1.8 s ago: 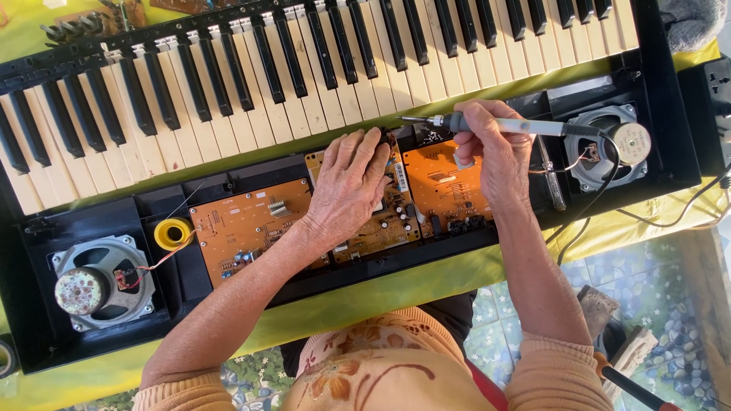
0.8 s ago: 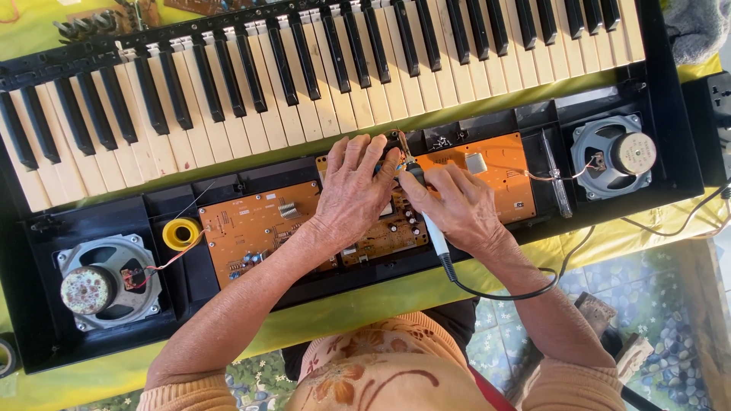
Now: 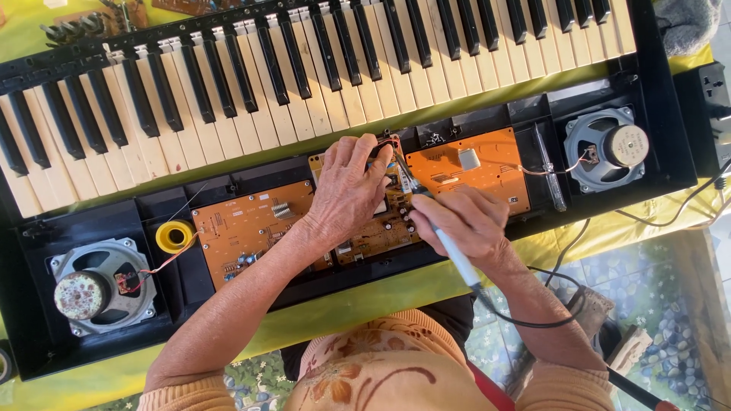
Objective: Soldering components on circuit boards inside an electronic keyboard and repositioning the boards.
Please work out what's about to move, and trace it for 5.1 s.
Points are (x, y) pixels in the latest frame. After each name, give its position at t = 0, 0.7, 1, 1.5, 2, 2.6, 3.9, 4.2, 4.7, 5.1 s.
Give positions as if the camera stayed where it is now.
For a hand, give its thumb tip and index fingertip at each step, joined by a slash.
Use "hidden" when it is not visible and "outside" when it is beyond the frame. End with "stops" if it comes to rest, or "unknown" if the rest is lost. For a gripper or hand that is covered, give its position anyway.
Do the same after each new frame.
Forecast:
soldering iron with pale blue handle: (443, 234) (466, 221) (455, 226) (459, 227) (459, 228) (458, 227) stops
left hand: (385, 177)/(385, 154) (379, 163)/(393, 152) (371, 161)/(376, 171) (377, 157)/(379, 165) (395, 137)/(391, 149) (365, 155)/(352, 165) (376, 145)/(376, 157) (366, 153)/(370, 161) (370, 160)/(375, 164) (357, 158)/(369, 156)
right hand: (419, 211)/(416, 197) (429, 196)/(432, 187) (425, 201)/(429, 190) (429, 198)/(429, 188) (427, 199)/(430, 188) (428, 197)/(432, 188) (422, 199)/(428, 191) stops

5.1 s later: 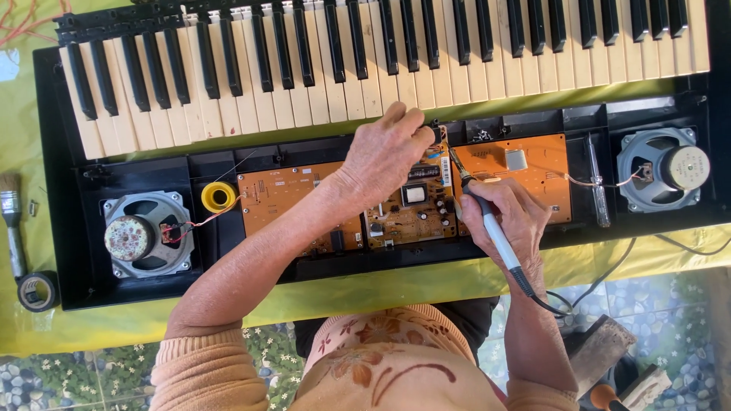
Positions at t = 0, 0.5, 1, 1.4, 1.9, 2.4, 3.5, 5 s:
short thin orange wire: (439, 138) (428, 141) (429, 142) (425, 143) (424, 138) (421, 134) (446, 136) (436, 131)
left hand: (401, 143)/(413, 143) (399, 139)/(407, 134) (410, 134)/(417, 144) (385, 136)/(396, 148) (378, 136)/(375, 147) (388, 137)/(388, 153) (409, 138)/(416, 140) (408, 142)/(422, 149)

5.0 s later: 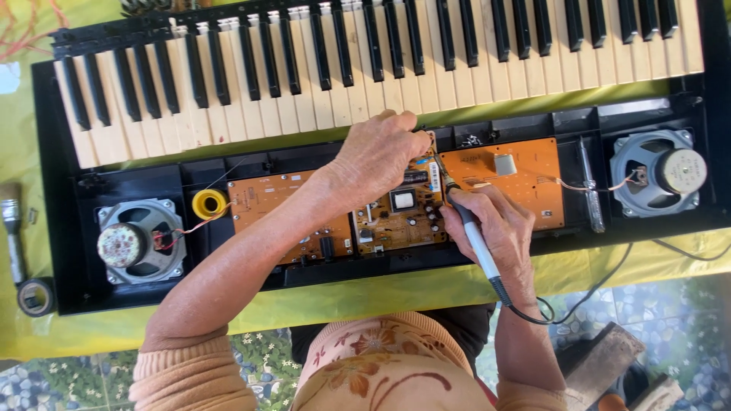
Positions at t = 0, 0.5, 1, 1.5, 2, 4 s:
soldering iron with pale blue handle: (473, 234) (473, 229) (479, 231) (479, 233) (475, 233) (498, 245)
left hand: (404, 150)/(418, 157) (411, 150)/(415, 159) (409, 151)/(411, 158) (404, 148)/(413, 147) (415, 141)/(415, 151) (410, 395)/(423, 360)
right hand: (450, 205)/(456, 197) (448, 204)/(455, 195) (449, 204)/(456, 194) (450, 204)/(455, 195) (449, 206)/(455, 196) (470, 209)/(473, 197)

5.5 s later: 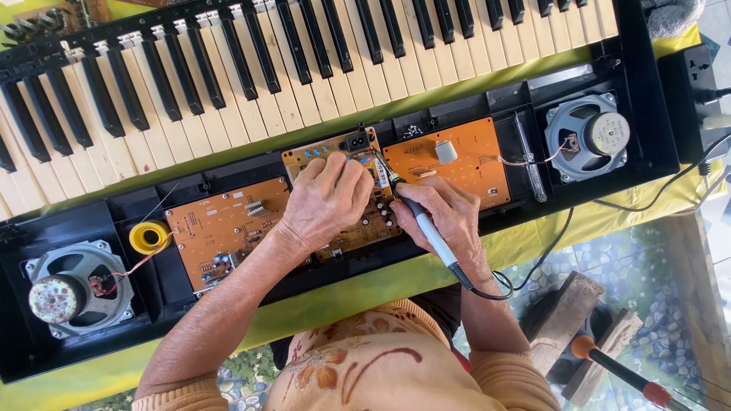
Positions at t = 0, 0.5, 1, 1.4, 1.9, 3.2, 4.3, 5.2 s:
soldering iron with pale blue handle: (425, 223) (425, 221) (425, 227) (410, 233) (421, 232) (423, 225) (439, 199) (455, 210)
left hand: (360, 179)/(354, 180) (335, 169)/(347, 155) (343, 145)/(341, 156) (345, 150)/(344, 161) (338, 149)/(341, 160) (345, 149)/(347, 153) (341, 200)/(340, 198) (340, 204)/(338, 201)
right hand: (396, 198)/(397, 186) (398, 197)/(398, 185) (393, 205)/(392, 193) (381, 216)/(376, 202) (399, 208)/(395, 194) (398, 202)/(398, 184) (414, 183)/(411, 172) (427, 192)/(438, 183)

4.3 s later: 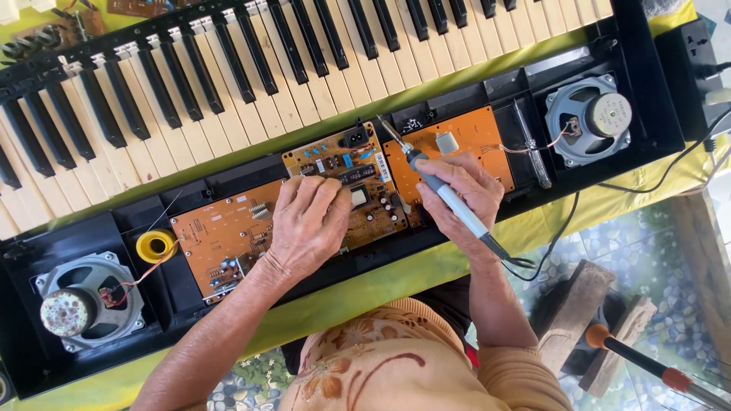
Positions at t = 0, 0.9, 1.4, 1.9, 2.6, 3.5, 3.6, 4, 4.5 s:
soldering iron with pale blue handle: (445, 193) (462, 204) (472, 213) (479, 209) (487, 206) (460, 185) (459, 186) (457, 181) (444, 183)
left hand: (346, 199)/(345, 198) (345, 203)/(344, 201) (345, 207)/(347, 203) (339, 210)/(342, 208) (349, 214)/(349, 214) (338, 165)/(339, 146) (350, 161)/(345, 147) (348, 149)/(340, 156) (347, 152)/(341, 160)
right hand: (419, 179)/(416, 167) (432, 187)/(443, 177) (442, 200)/(446, 193) (451, 191)/(453, 186) (468, 192)/(467, 180) (415, 168)/(423, 162) (417, 171)/(423, 166) (413, 165)/(420, 161) (407, 164)/(413, 163)

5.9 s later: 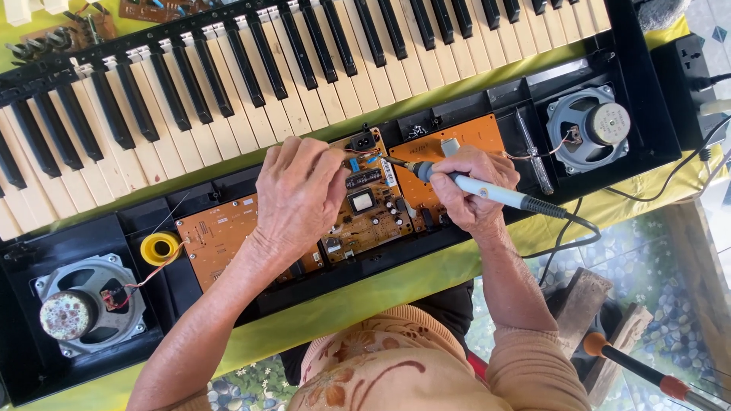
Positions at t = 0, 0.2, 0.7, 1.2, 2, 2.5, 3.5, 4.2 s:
soldering iron with pale blue handle: (471, 185) (466, 186) (462, 186) (448, 190) (449, 191) (442, 193) (443, 194) (471, 188)
left hand: (338, 169)/(338, 167) (343, 189)/(344, 195) (337, 189)/(338, 195) (342, 187)/(340, 184) (340, 186)/(342, 176) stops
right hand: (432, 169)/(436, 172) (430, 168)/(435, 173) (424, 174)/(425, 173) (409, 179)/(413, 176) (415, 181)/(417, 175) (406, 182)/(408, 177) (407, 181)/(412, 176) (436, 169)/(439, 172)

